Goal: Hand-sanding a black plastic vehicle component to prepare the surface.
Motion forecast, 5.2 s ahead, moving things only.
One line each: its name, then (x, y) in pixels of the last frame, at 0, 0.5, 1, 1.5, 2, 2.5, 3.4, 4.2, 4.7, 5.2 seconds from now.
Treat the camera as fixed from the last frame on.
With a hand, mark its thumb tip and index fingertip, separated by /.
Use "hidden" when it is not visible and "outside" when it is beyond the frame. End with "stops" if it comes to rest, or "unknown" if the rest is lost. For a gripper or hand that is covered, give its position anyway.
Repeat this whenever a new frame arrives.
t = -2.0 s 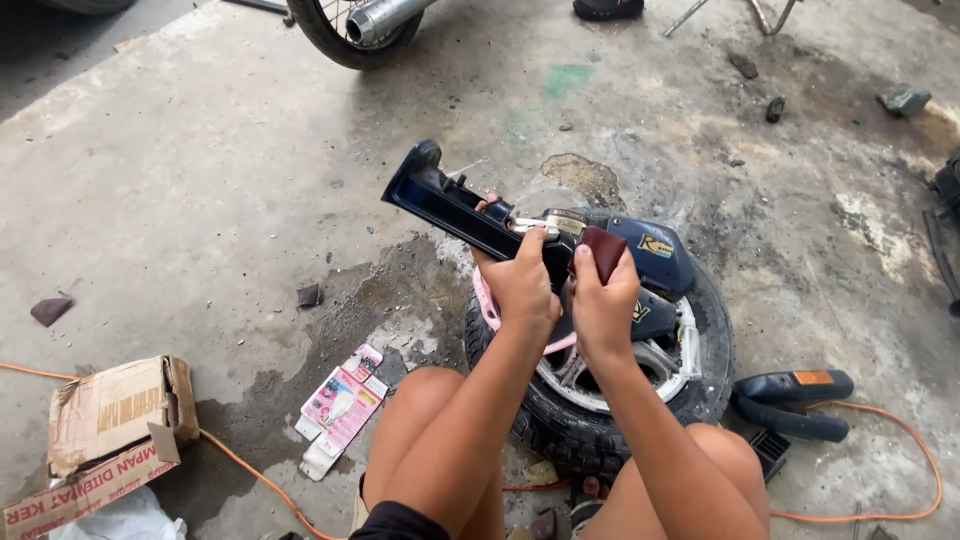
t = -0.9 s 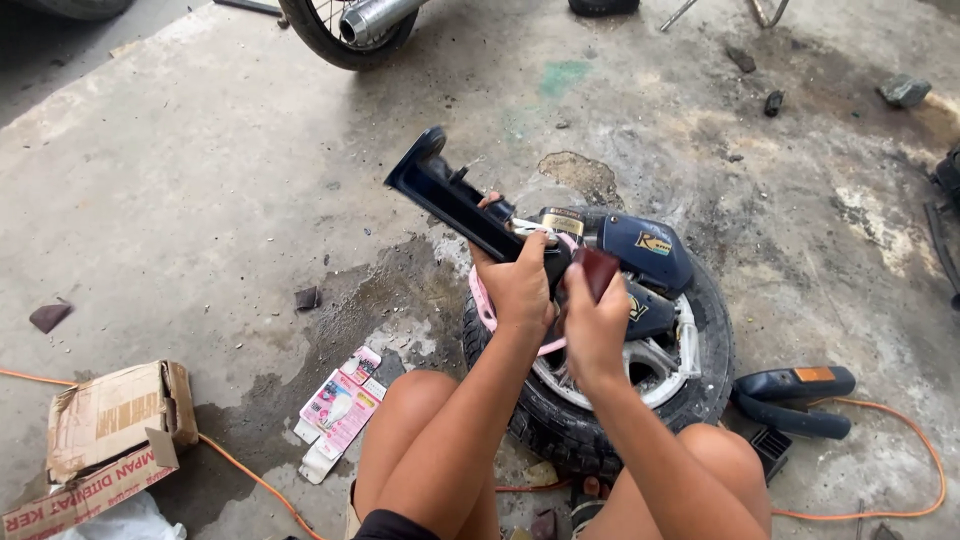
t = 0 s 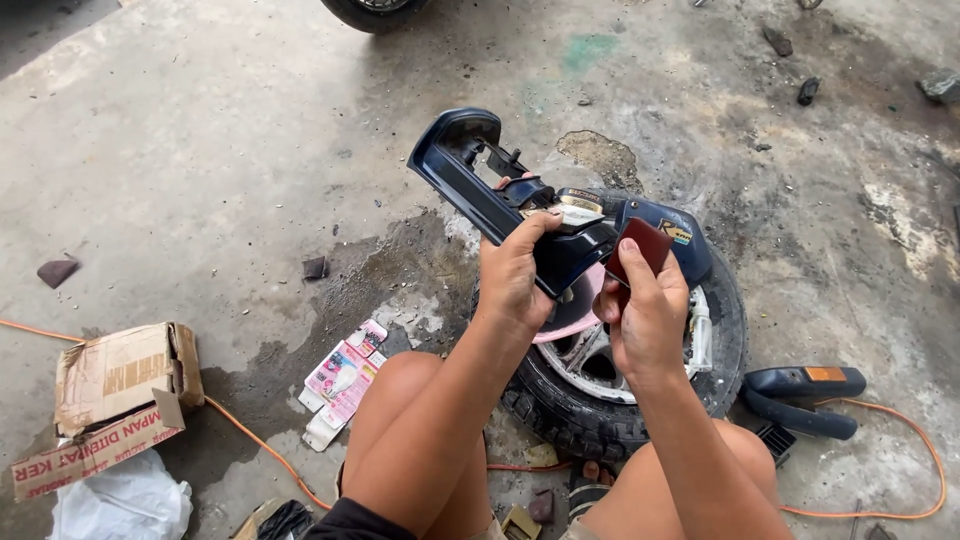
black plastic vehicle housing: (501, 201) (511, 210) (485, 197) (501, 201) (505, 200) (503, 193) (514, 191) (522, 193) (543, 213) (523, 201)
folded maroon sandpaper: (639, 249) (641, 248) (613, 261) (610, 261) (618, 256) (623, 259) (633, 266) (629, 274) (678, 260) (641, 270)
left hand: (559, 215)/(529, 217) (557, 222)/(529, 222) (562, 223)/(500, 188) (577, 235)/(517, 191) (577, 236)/(519, 185) (578, 230)/(534, 189) (587, 241)/(538, 186) (595, 235)/(539, 190) (558, 228)/(553, 223) (581, 220)/(552, 217)
right hand: (631, 237)/(632, 245) (633, 238)/(631, 246) (597, 245)/(599, 255) (603, 249)/(598, 265) (607, 258)/(600, 262) (612, 253)/(606, 260) (613, 258)/(610, 263) (600, 256)/(602, 261) (667, 245)/(664, 260) (624, 254)/(623, 258)

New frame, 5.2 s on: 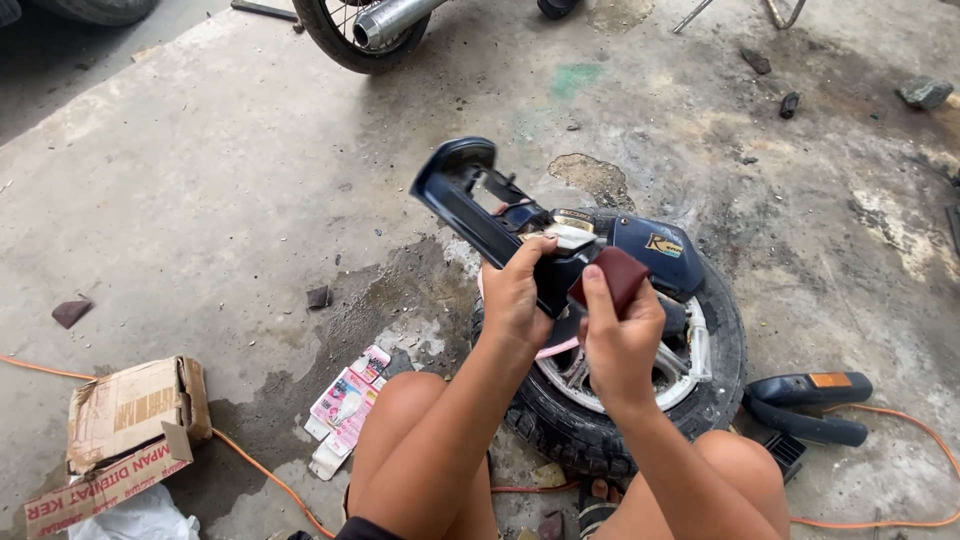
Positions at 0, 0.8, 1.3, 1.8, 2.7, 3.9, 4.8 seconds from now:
black plastic vehicle housing: (499, 222) (476, 208) (484, 219) (487, 216) (484, 213) (487, 215) (510, 242)
folded maroon sandpaper: (614, 279) (601, 269) (611, 274) (589, 273) (611, 280) (586, 308) (615, 277)
left hand: (554, 236)/(529, 235) (543, 232)/(481, 186) (518, 233)/(492, 239) (537, 237)/(502, 237) (548, 222)/(502, 212) (551, 230)/(504, 215) (532, 245)/(527, 244)
right hand: (596, 265)/(596, 270) (581, 270)/(591, 286) (616, 269)/(618, 269) (580, 274)/(592, 265) (601, 280)/(610, 283) (572, 313)/(581, 313) (630, 262)/(630, 258)

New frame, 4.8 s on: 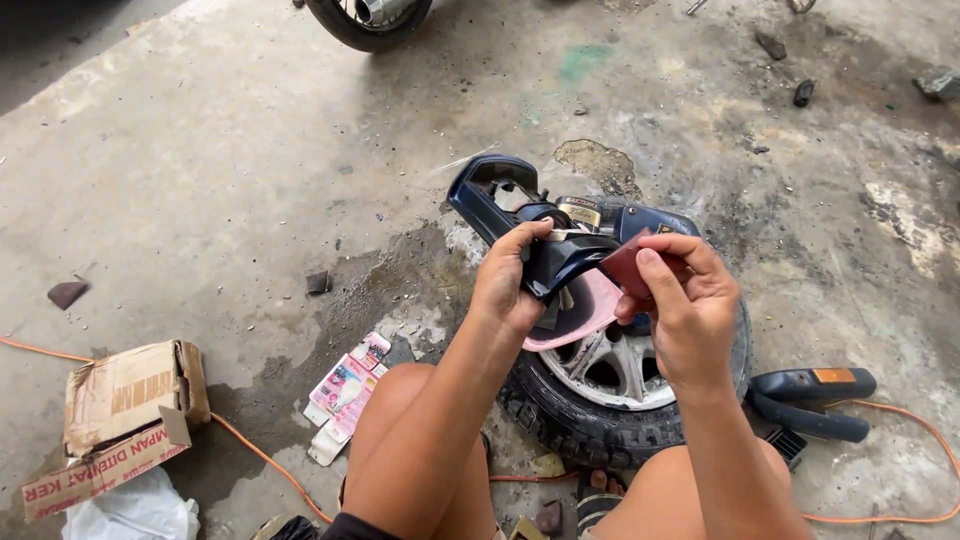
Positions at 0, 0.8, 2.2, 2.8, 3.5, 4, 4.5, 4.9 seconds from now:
black plastic vehicle housing: (522, 225) (478, 202) (486, 208) (483, 205) (487, 203) (486, 203) (519, 222) (530, 212)
folded maroon sandpaper: (631, 264) (597, 289) (616, 281) (610, 290) (606, 294) (623, 271) (687, 261) (665, 258)
left hand: (544, 228)/(539, 227) (553, 225)/(493, 186) (562, 245)/(507, 199) (557, 242)/(501, 197) (563, 238)/(508, 193) (561, 231)/(498, 186) (554, 236)/(534, 226) (568, 228)/(551, 232)
right hand: (648, 249)/(648, 244) (578, 292)/(585, 276) (599, 269)/(605, 270) (592, 273)/(599, 274) (583, 287)/(590, 285) (609, 257)/(615, 262) (699, 233)/(700, 242) (671, 258)/(674, 251)

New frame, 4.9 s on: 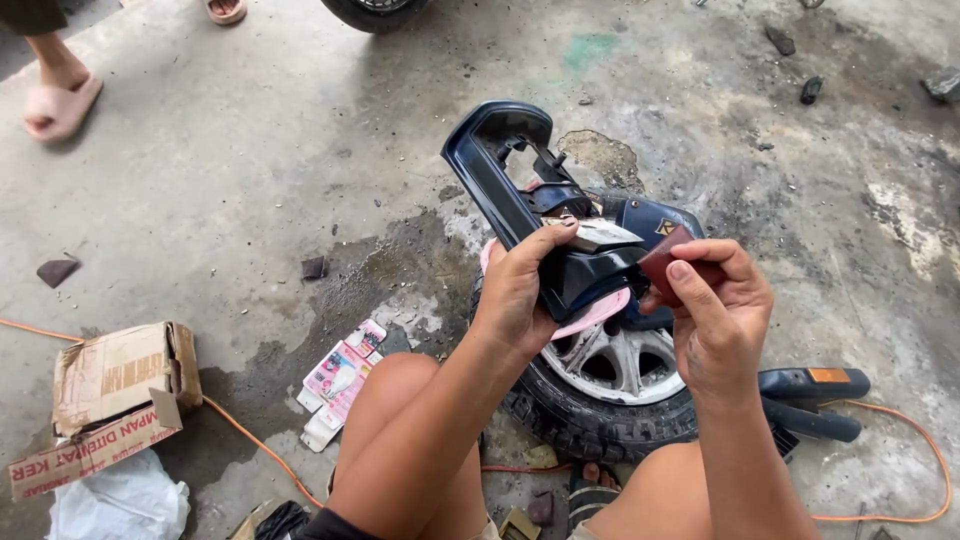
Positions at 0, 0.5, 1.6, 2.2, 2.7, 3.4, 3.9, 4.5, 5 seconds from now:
black plastic vehicle housing: (534, 210) (525, 213) (496, 198) (471, 195) (456, 200) (457, 195) (462, 208) (450, 209) (460, 189)
folded maroon sandpaper: (674, 262) (667, 261) (658, 238) (591, 248) (577, 252) (579, 257) (566, 260) (560, 248) (574, 257)
left hand: (574, 228)/(555, 231) (564, 225)/(542, 223) (552, 228)/(509, 179) (539, 217)/(484, 185) (536, 228)/(474, 195) (536, 220)/(474, 184) (523, 223)/(481, 196) (515, 225)/(469, 194) (532, 218)/(479, 188)
right hand: (680, 264)/(683, 256) (629, 285)/(664, 247) (664, 260)/(679, 231) (583, 265)/(571, 261) (569, 283)/(556, 270) (575, 274)/(562, 263) (565, 293)/(557, 273) (560, 274)/(558, 255) (569, 276)/(560, 269)

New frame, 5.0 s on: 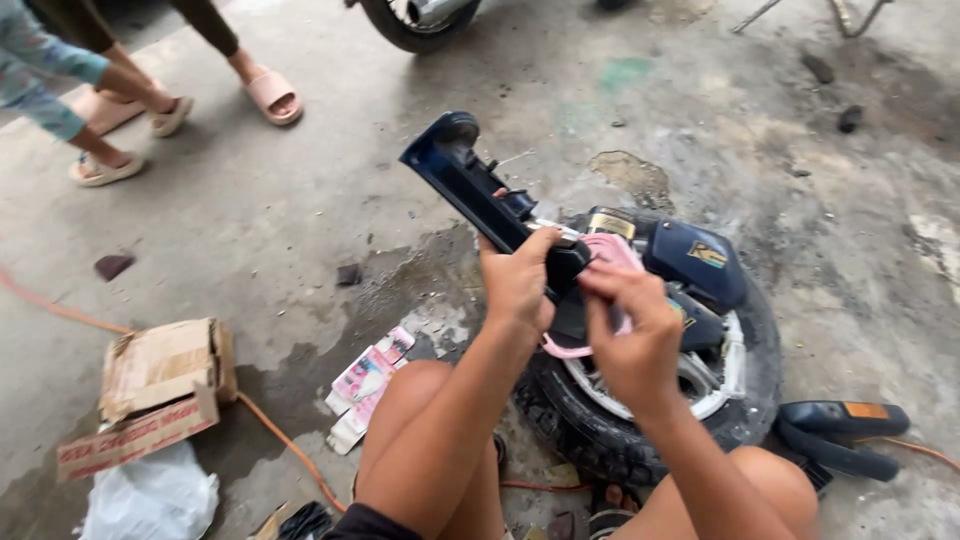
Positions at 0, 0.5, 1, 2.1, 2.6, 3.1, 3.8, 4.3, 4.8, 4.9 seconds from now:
black plastic vehicle housing: (487, 202) (491, 207) (500, 215) (506, 215) (542, 220) (528, 211) (524, 208) (520, 211) (505, 207) (496, 204)
folded maroon sandpaper: (595, 270) (605, 276) (605, 278) (613, 276) (727, 290) (681, 303) (670, 314) (658, 297) (623, 276) (604, 283)
left hand: (556, 232)/(506, 202) (566, 233)/(511, 198) (566, 231)/(518, 208) (572, 230)/(531, 217) (587, 261)/(548, 191) (588, 253)/(538, 192) (589, 245)/(532, 187) (588, 244)/(536, 193) (575, 240)/(521, 195) (571, 240)/(515, 196)
right hand: (590, 288)/(581, 281) (582, 301)/(570, 295) (597, 297)/(584, 290) (598, 310)/(584, 301) (753, 287)/(773, 259) (677, 308)/(692, 287) (684, 272)/(678, 310) (650, 303)/(667, 257) (617, 289)/(610, 291) (593, 297)/(586, 302)

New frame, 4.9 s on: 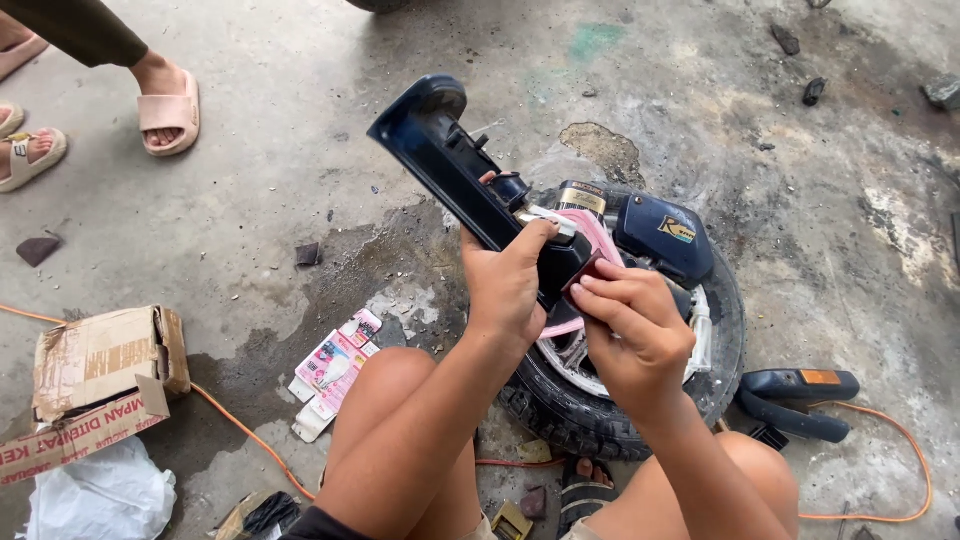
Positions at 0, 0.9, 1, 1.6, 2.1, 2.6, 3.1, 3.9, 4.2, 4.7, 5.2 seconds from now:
black plastic vehicle housing: (474, 186) (475, 178) (478, 175) (480, 183) (482, 178) (483, 171) (489, 172) (497, 168) (487, 176) (490, 182) (479, 180)
folded maroon sandpaper: (590, 274) (590, 271) (601, 259) (600, 256) (603, 265) (597, 275) (609, 255) (607, 270) (601, 273) (645, 258) (601, 270)
left hand: (554, 227)/(494, 178) (561, 226)/(504, 171) (558, 219)/(509, 175) (560, 224)/(509, 176) (564, 226)/(510, 173) (570, 230)/(517, 172) (577, 228)/(526, 174) (578, 229)/(529, 176) (574, 228)/(521, 174) (554, 226)/(502, 173) (559, 229)/(504, 171)
right hand: (578, 289)/(571, 295) (593, 282)/(575, 282) (606, 271)/(587, 273) (603, 272)/(587, 275) (601, 283)/(586, 277) (590, 295)/(576, 297) (612, 273)/(599, 274) (607, 291)/(593, 291) (602, 285)/(590, 284) (645, 262)/(640, 267) (595, 285)/(579, 294)

